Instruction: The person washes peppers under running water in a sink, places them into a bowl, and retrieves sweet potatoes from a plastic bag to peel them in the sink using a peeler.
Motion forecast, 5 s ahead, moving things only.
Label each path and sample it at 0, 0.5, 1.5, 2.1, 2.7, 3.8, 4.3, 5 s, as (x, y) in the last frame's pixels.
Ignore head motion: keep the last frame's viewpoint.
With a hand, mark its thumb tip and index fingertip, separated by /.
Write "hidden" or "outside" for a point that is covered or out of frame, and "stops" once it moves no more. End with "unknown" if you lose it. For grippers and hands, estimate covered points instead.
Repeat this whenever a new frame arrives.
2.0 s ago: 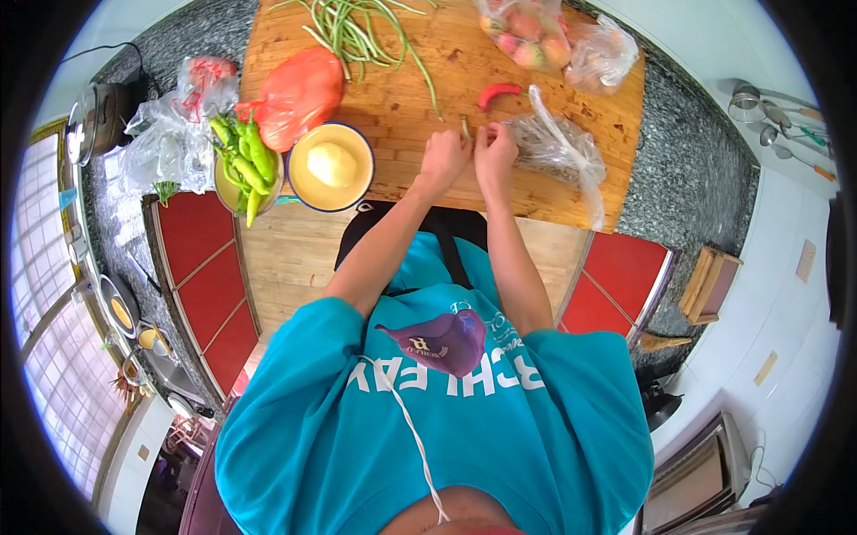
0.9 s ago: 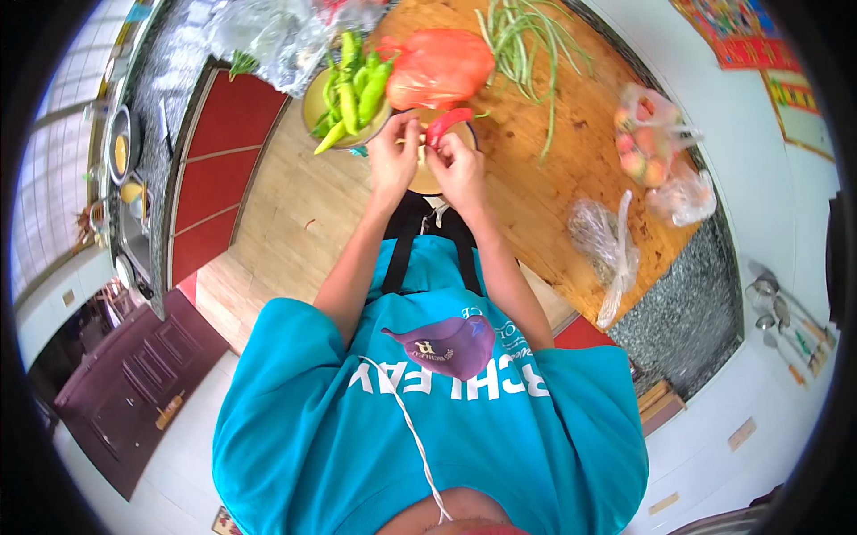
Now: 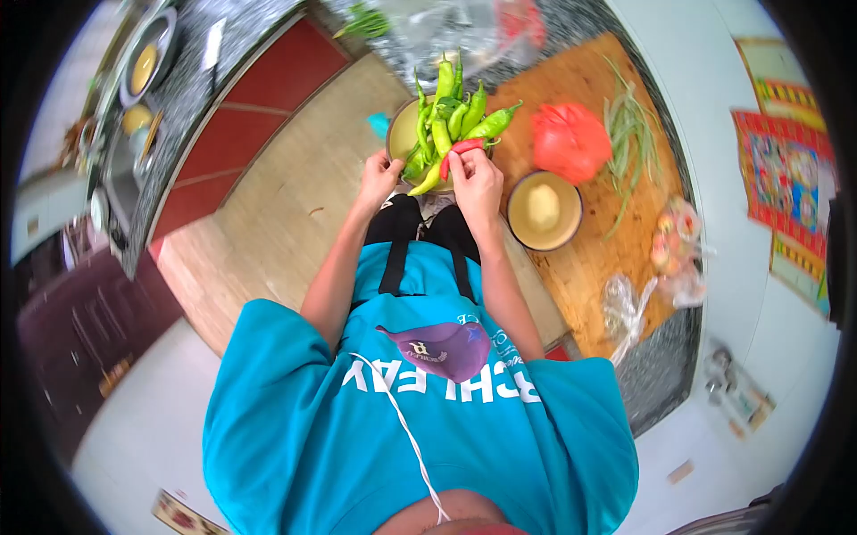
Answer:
red chili pepper: (461, 148) (221, 215) (104, 217) (112, 187) (123, 183) (128, 182) (124, 183) (119, 186)
yellow bowl of green peppers: (437, 142) (253, 192) (117, 209) (128, 180) (143, 177) (152, 175) stops
left hand: (402, 160)/(406, 158) (271, 222)/(276, 219) (135, 220)/(137, 216) (130, 195)/(133, 191) (143, 192)/(146, 189) (154, 176)/(153, 176) (161, 170)/(164, 169) (148, 176)/(151, 174)
right hand: (454, 156)/(462, 161) (254, 215)/(252, 205) (114, 200)/(113, 198) (120, 156)/(122, 147) (121, 139)/(119, 133) (155, 175)/(161, 157) (158, 175)/(160, 162) (153, 181)/(151, 167)

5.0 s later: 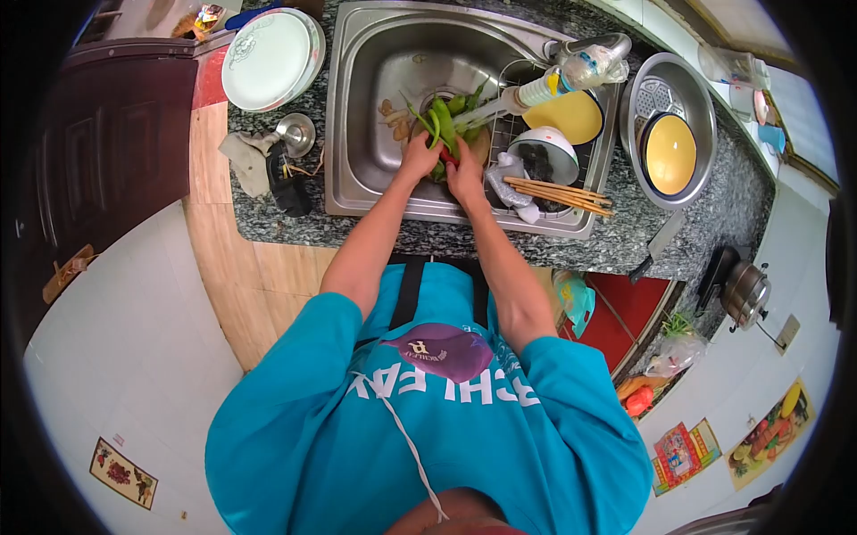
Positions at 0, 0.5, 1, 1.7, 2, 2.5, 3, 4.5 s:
large green pepper: hidden hidden hidden (429, 143) (433, 151) (408, 169) (419, 190) (419, 190)
left hand: (441, 145)/(435, 134) (446, 158)/(443, 155) (429, 157)/(427, 155) (435, 129)/(439, 135) (438, 158)/(430, 137) (433, 179)/(442, 153) (444, 195)/(443, 172) (449, 192)/(446, 179)
right hand: (447, 167)/(455, 136) (455, 154)/(464, 152) (444, 150)/(461, 146) (437, 183)/(448, 176) (465, 170)/(467, 164) (456, 168)/(458, 159) (454, 186)/(457, 169) (454, 189)/(454, 177)

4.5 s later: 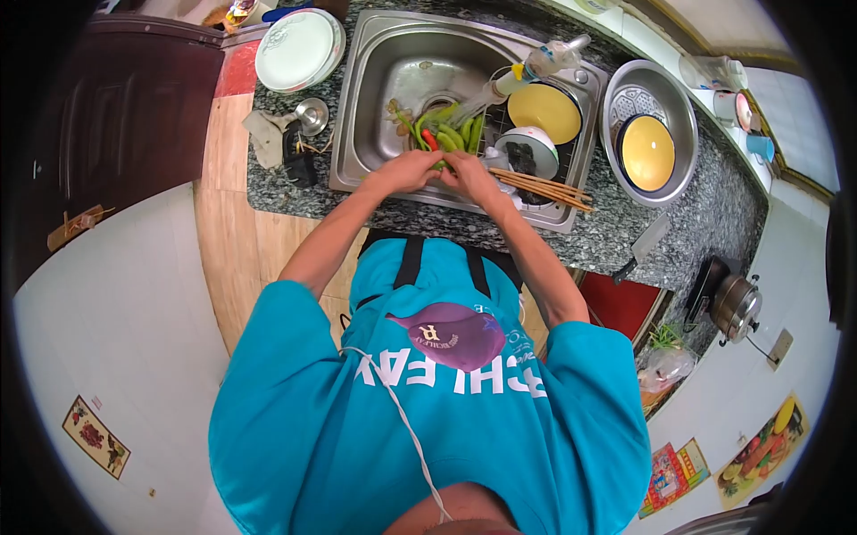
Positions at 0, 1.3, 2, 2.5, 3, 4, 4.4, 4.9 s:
red chili pepper: (430, 139) (430, 139) (430, 139) (430, 139) (423, 134) (438, 152) (424, 154) (403, 184)
large green pepper: (412, 171) (402, 171) (383, 168) (404, 165) (402, 166) (417, 168) (398, 161) (398, 166)
green pepper stem cap: hidden hidden (437, 167) (450, 107) (396, 95) stops
left hand: (438, 174)/(436, 164) (423, 162)/(416, 148) (402, 143)/(392, 133) (412, 130)/(415, 134) (414, 128)/(412, 131) (447, 145)/(449, 142) (429, 162)/(426, 150) (425, 167)/(426, 156)
right hand: (442, 172)/(444, 162) (422, 170)/(427, 160) (439, 167)/(437, 166) (439, 130)/(445, 121) (431, 155)/(434, 136) (441, 162)/(437, 173) (441, 158)/(442, 143) (430, 170)/(434, 161)

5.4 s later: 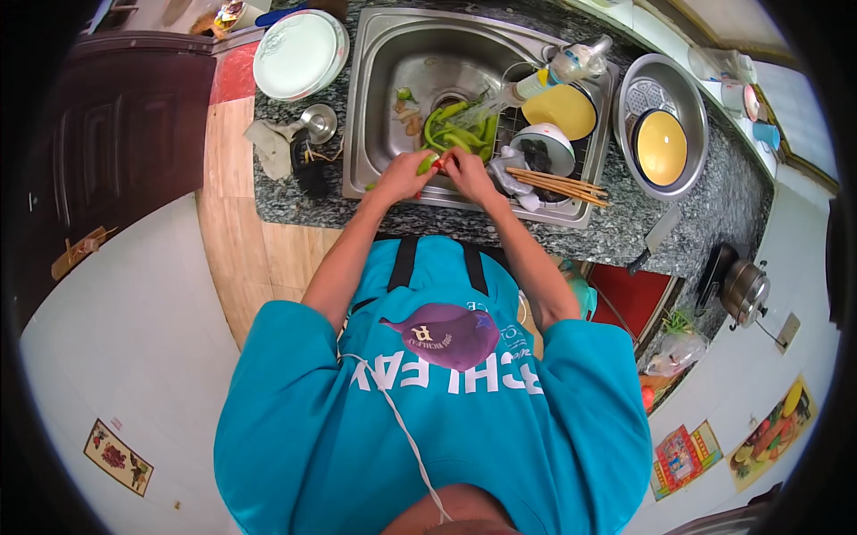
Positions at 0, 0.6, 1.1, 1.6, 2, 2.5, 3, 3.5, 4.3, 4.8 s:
red chili pepper: (437, 166) (405, 162) (433, 147) (415, 131) (400, 170) (414, 139) (457, 135) (456, 139) hidden hidden
large green pepper: (407, 173) (388, 177) (413, 162) (404, 146) (393, 148) (400, 154) (438, 145) (439, 148) (418, 146) (423, 141)
slender green pepper: hidden hidden (455, 142) (442, 135) (416, 137) (431, 148) (469, 135) (470, 141) (450, 130) (447, 129)
left hand: (437, 171)/(435, 159) (411, 155)/(404, 153) (440, 142)/(432, 134) (424, 139)/(416, 129) (407, 148)/(400, 142) (422, 128)/(420, 127) (467, 139)/(457, 134) (459, 147)/(457, 130) (434, 141)/(428, 128) (440, 139)/(432, 127)
right hand: (447, 162)/(447, 160) (437, 155)/(442, 150) (443, 174)/(442, 161) (459, 145)/(456, 139) (434, 148)/(428, 129) (456, 150)/(461, 148) (454, 149)/(446, 156) (462, 148)/(454, 152) (456, 145)/(465, 140) (462, 171)/(465, 158)

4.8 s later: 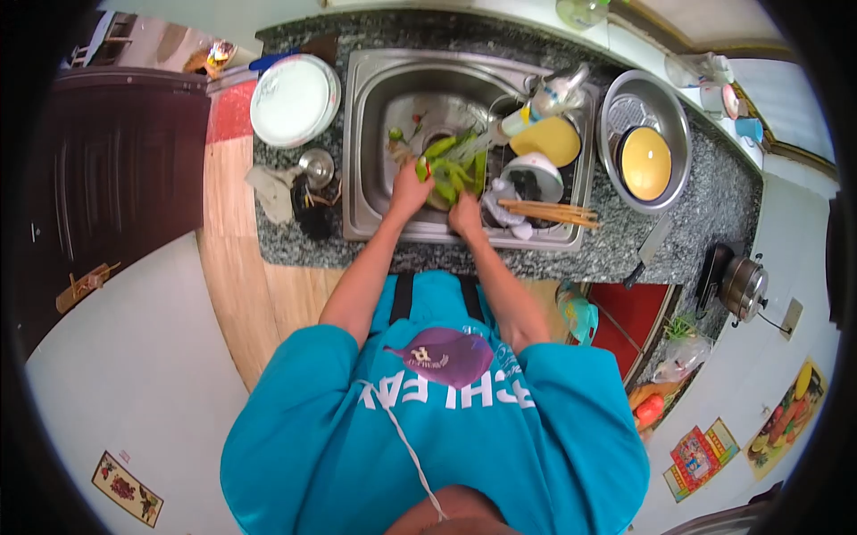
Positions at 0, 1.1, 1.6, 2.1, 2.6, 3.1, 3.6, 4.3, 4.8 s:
large green pepper: (416, 181) (427, 193) (414, 198) (413, 201) (410, 204) (400, 206) (392, 211) (395, 178) (406, 204)
slender green pepper: (439, 167) (447, 165) (446, 188) (448, 193) (443, 192) (434, 193) (420, 195) (411, 168) (418, 189)
left hand: (433, 178)/(425, 166) (456, 174)/(447, 165) (443, 201)/(443, 176) (442, 209)/(445, 183) (441, 206)/(441, 181) (432, 208)/(428, 186) (425, 205)/(416, 181) (418, 177)/(403, 162) (424, 176)/(427, 178)
right hand: (456, 206)/(458, 193) (443, 185)/(451, 183) (454, 185)/(460, 180) (454, 189)/(464, 193) (453, 184)/(458, 189) (442, 185)/(446, 195) (431, 156)/(427, 155) (444, 204)/(454, 195) (438, 192)/(443, 183)

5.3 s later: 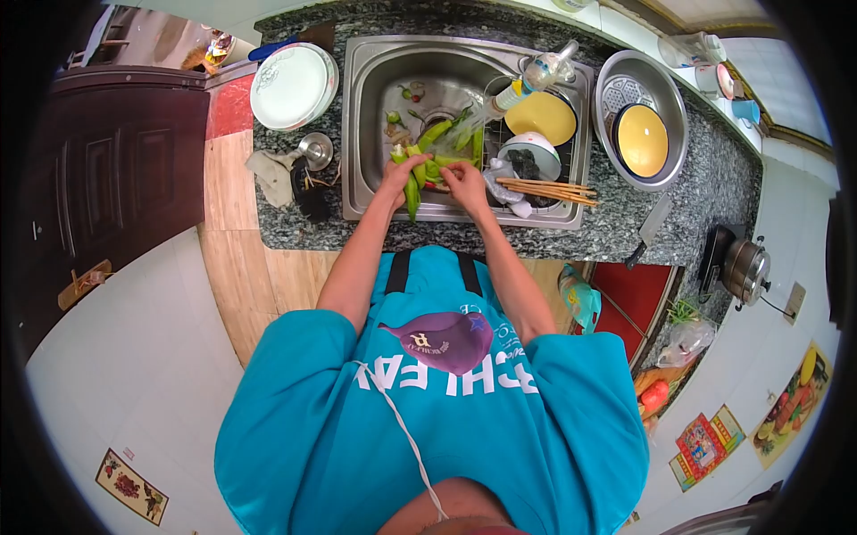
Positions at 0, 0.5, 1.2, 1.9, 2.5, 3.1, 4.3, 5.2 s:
red chili pepper: (430, 185) (434, 182) (438, 187) (431, 190) (422, 192) (446, 170) (436, 165) (436, 173)
large green pepper: (408, 185) (414, 185) (421, 189) (416, 191) (407, 188) (431, 173) (451, 157) (456, 160)
slender green pepper: (418, 167) (422, 167) (427, 171) (424, 171) (420, 171) (437, 158) hidden hidden
left hand: (424, 157)/(429, 156) (427, 154)/(425, 155) (429, 157)/(425, 160) (428, 156)/(424, 159) (426, 157)/(423, 160) (433, 143)/(432, 144) (417, 168)/(417, 158) (438, 141)/(427, 131)
right hand: (442, 168)/(448, 169) (441, 166)/(447, 166) (445, 170)/(450, 175) (441, 174)/(448, 177) (442, 178)/(442, 172) (463, 179)/(466, 174) (446, 179)/(444, 161) (450, 182)/(449, 172)

